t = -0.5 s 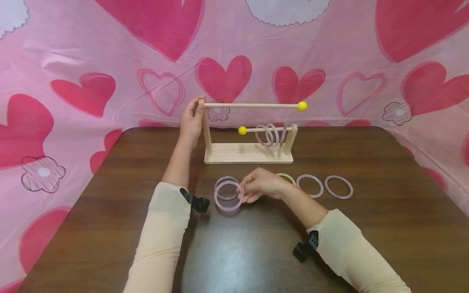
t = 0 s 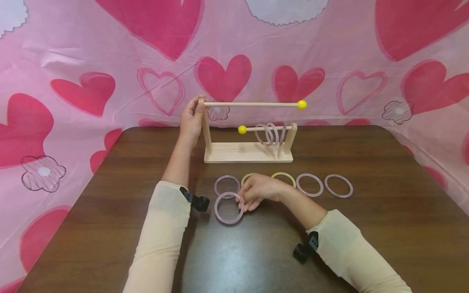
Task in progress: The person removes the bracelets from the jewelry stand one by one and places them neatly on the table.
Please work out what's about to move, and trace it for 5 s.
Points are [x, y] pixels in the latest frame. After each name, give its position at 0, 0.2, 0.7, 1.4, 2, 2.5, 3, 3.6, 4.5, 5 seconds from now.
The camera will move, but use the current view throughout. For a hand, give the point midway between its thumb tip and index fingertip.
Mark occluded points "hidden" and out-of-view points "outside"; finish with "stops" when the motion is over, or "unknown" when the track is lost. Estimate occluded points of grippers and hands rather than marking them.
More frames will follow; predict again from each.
purple bracelet: [229, 208] [229, 212] [228, 217] stops
right hand: [240, 204] [240, 208] [238, 213] [240, 213] [239, 211] [239, 209] [239, 199] [243, 181] [259, 156] [267, 151]

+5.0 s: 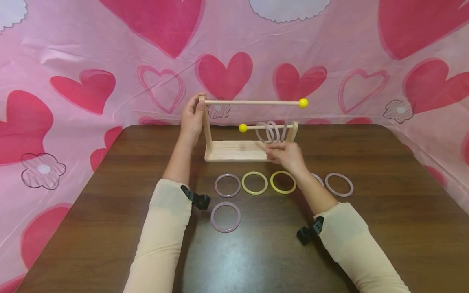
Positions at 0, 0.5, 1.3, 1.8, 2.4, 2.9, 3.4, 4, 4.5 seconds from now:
pale pink translucent bracelet: [265, 133] [265, 133] [265, 132] [264, 133] [262, 133] [259, 133] [256, 132] [252, 131] [248, 130]
right hand: [268, 149] [273, 146] [271, 136] [271, 136] [268, 135] [265, 135] [262, 134] [258, 133] [254, 130]

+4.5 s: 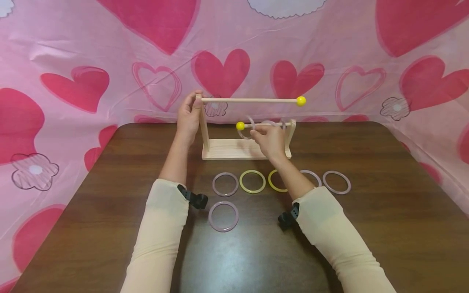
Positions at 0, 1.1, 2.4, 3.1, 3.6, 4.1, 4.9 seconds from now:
pale pink translucent bracelet: [245, 129] [243, 129] [248, 140] [246, 146] [245, 153] [245, 161] [245, 176]
right hand: [252, 129] [250, 132] [257, 140] [257, 146] [257, 152] [256, 159] [255, 172]

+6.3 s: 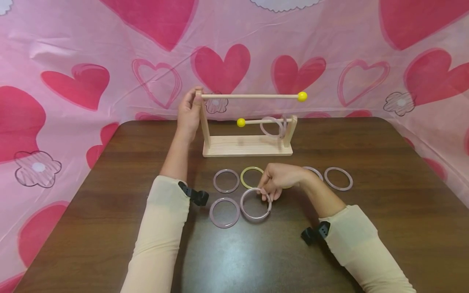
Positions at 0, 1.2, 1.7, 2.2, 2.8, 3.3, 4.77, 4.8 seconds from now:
right hand: [261, 196] [264, 201] [266, 197] [267, 197] [265, 197] [262, 192] [272, 142] [273, 141]

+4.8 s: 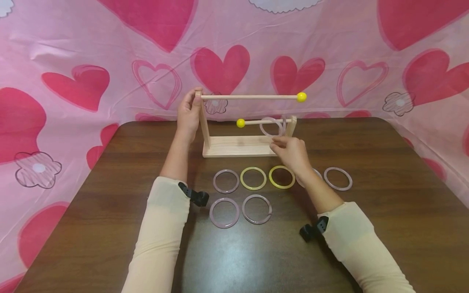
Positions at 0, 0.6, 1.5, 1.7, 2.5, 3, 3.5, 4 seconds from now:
right hand: [272, 141] [280, 138] [278, 130] [278, 130] [277, 130] [276, 130] [272, 131] [270, 131]

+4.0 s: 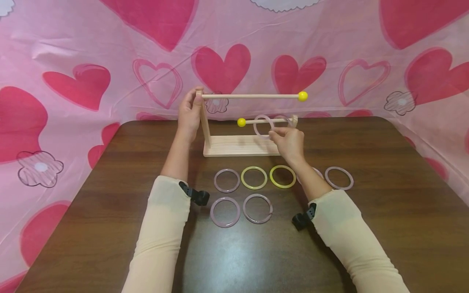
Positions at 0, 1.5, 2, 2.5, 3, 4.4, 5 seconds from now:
light pink bracelet: [264, 126] [257, 126] [255, 125] [252, 124] [249, 124] [248, 129] [250, 135]
right hand: [271, 130] [264, 129] [261, 128] [259, 127] [257, 126] [258, 132] [260, 138]

